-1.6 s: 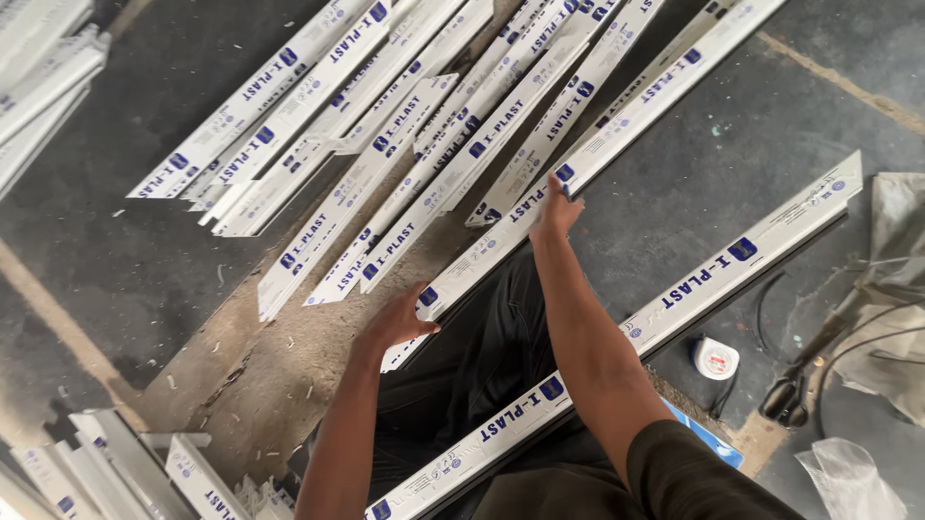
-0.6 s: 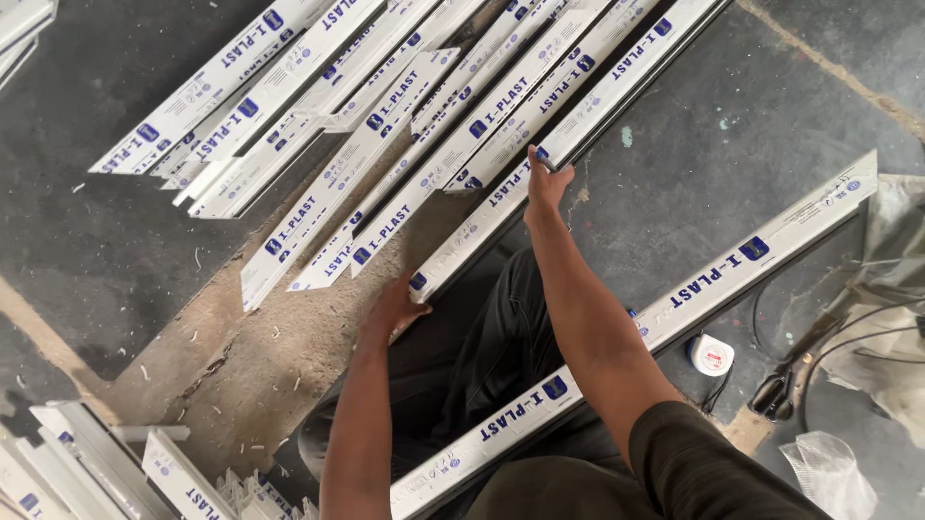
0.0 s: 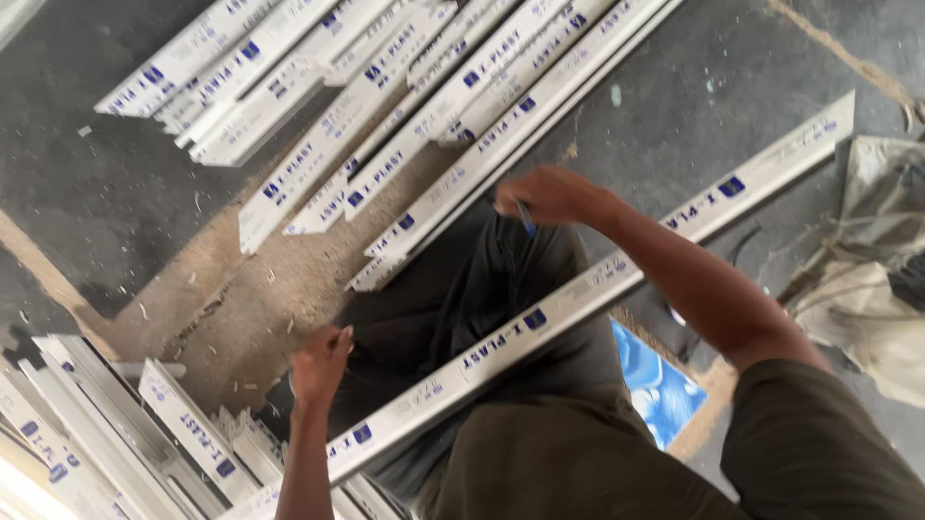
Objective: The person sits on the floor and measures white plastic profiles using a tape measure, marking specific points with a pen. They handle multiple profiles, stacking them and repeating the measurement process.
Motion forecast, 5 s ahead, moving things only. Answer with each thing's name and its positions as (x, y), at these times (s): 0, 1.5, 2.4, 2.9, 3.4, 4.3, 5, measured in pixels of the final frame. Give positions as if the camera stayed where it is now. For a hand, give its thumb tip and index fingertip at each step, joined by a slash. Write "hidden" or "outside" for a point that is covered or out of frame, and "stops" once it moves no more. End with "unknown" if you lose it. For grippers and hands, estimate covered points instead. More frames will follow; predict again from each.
white I-PLAST plastic profile: (528, 326) (502, 353) (511, 338) (511, 338) (511, 338) (464, 361) (468, 355)
white and blue tape measure: (676, 315) (676, 315) (703, 321) (534, 385) (527, 290) (615, 220) (613, 218)
grey marker pen with blue end: (525, 217) (548, 369) (727, 346) (569, 396) (559, 301) (632, 219) (630, 218)
left hand: (351, 328)/(343, 335) (398, 419)/(371, 399) (546, 420)/(543, 405) (527, 423)/(505, 384) (376, 404)/(371, 380) (188, 484)/(188, 480) (188, 484)/(191, 476)
right hand: (497, 213)/(512, 208) (527, 371)/(526, 347) (686, 345)/(697, 300) (535, 431)/(504, 376) (535, 331)/(501, 296) (619, 249)/(592, 224) (621, 246)/(601, 216)

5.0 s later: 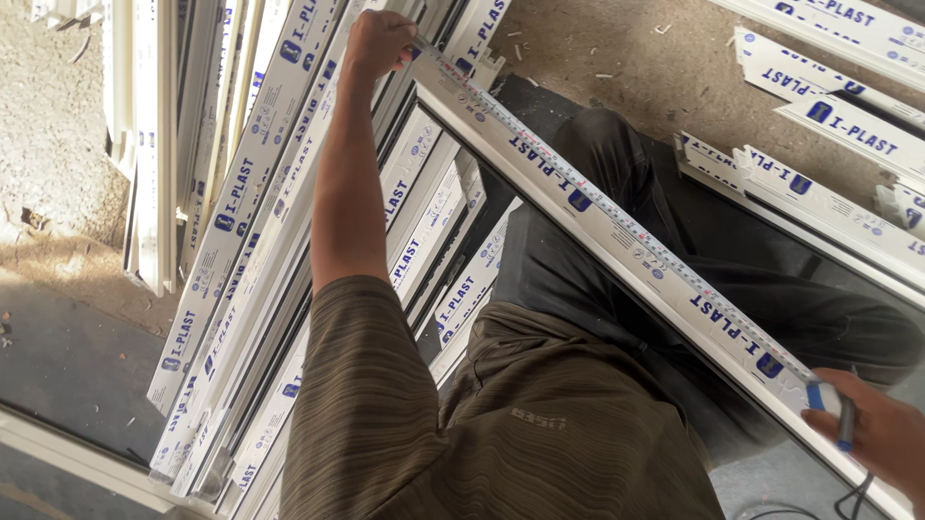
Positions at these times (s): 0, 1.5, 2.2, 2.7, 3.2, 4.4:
white I-PLAST plastic profile: (701, 311) (647, 250) (606, 257) (572, 244) (550, 200) (551, 171)
white and blue tape measure: (824, 397) (809, 409) (778, 412) (797, 466) (832, 490) (839, 487)
grey marker pen with blue end: (846, 420) (825, 433) (792, 436) (803, 478) (846, 503) (852, 500)
left hand: (419, 21)/(421, 20) (664, 305)/(701, 277) (565, 259)/(599, 218) (613, 337)/(656, 288) (578, 270)/(592, 234) (545, 233)/(563, 187)
right hand: (805, 416)/(825, 386) (785, 421)/(793, 396) (758, 429)/(781, 388) (772, 479)/(792, 439) (806, 504)/(825, 468) (819, 499)/(840, 470)

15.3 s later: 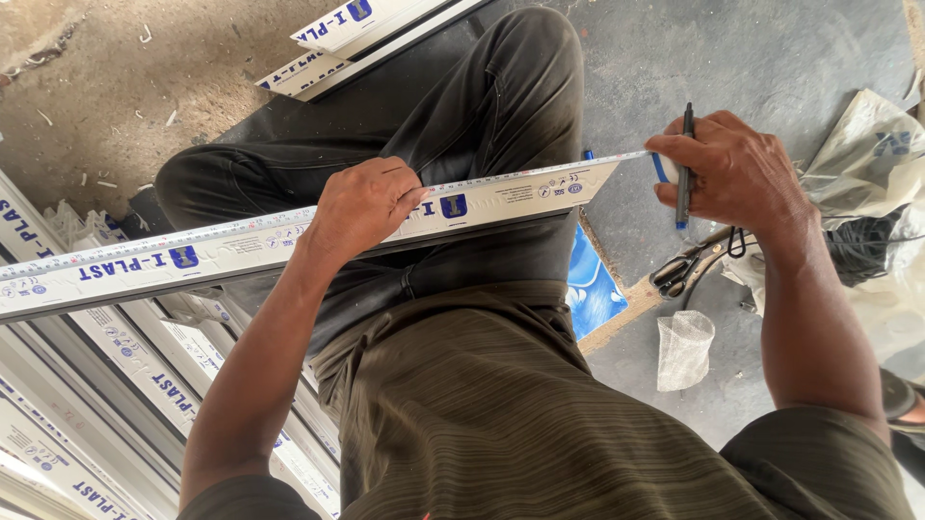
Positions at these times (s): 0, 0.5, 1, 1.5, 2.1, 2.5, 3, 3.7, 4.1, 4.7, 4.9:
white I-PLAST plastic profile: (220, 253) (220, 253) (218, 250) (218, 252) (220, 250) (214, 247) (191, 252) (203, 248) (188, 251) (240, 206) (229, 211)
white and blue tape measure: (666, 168) (663, 164) (660, 162) (642, 160) (619, 161) (550, 173) (518, 180) (565, 153) (524, 188) (567, 127) (511, 137)
grey marker pen with blue end: (685, 166) (683, 163) (679, 162) (661, 156) (639, 160) (568, 173) (535, 176) (586, 150) (542, 185) (591, 123) (532, 131)
left hand: (425, 192)/(409, 197) (429, 188)/(411, 195) (430, 189)/(413, 196) (433, 185)/(419, 190) (436, 181)/(427, 185) (443, 179)/(428, 179) (349, 219)/(333, 214) (194, 274)/(186, 283) (321, 244)/(318, 247) (114, 212)/(112, 208) (63, 218)/(56, 230)
right hand: (662, 188)/(653, 148) (664, 187)/(652, 145) (658, 187)/(647, 144) (642, 189)/(628, 143) (621, 191)/(604, 143) (547, 202)/(535, 156) (514, 205)/(502, 165) (561, 176)/(550, 134) (519, 213)/(508, 171) (565, 148)/(555, 110) (508, 162)/(495, 125)

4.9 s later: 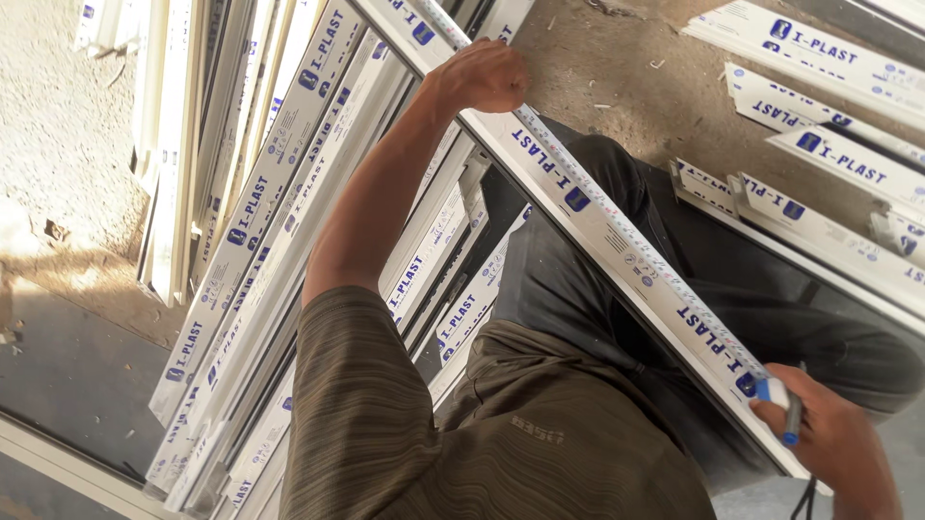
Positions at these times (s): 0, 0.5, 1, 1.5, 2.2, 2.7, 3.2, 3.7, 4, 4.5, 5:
white and blue tape measure: (773, 393) (748, 357) (754, 356) (740, 359) (707, 354) (658, 298) (627, 261) (634, 263) (629, 259) (627, 256) (627, 264)
grey marker pen with blue end: (795, 410) (770, 374) (778, 373) (757, 377) (721, 368) (664, 312) (634, 276) (644, 281) (637, 277) stops
left hand: (505, 91)/(494, 91) (485, 63)/(478, 70) (484, 68)/(479, 75) (482, 74)/(489, 76) (503, 106)/(508, 95) (520, 120)/(522, 108) (507, 100)/(509, 91) (512, 105)/(512, 95) (515, 104)/(513, 94) (515, 106)/(513, 92) (519, 107)/(518, 99)
right hand: (752, 401)/(767, 371) (731, 370)/(740, 339) (737, 370)/(746, 337) (721, 371)/(736, 341) (678, 364)/(720, 326) (634, 305)/(670, 263) (607, 271)/(637, 228) (613, 277)/(644, 236) (607, 272)/(637, 230) (605, 266)/(634, 227) (609, 276)/(636, 231)

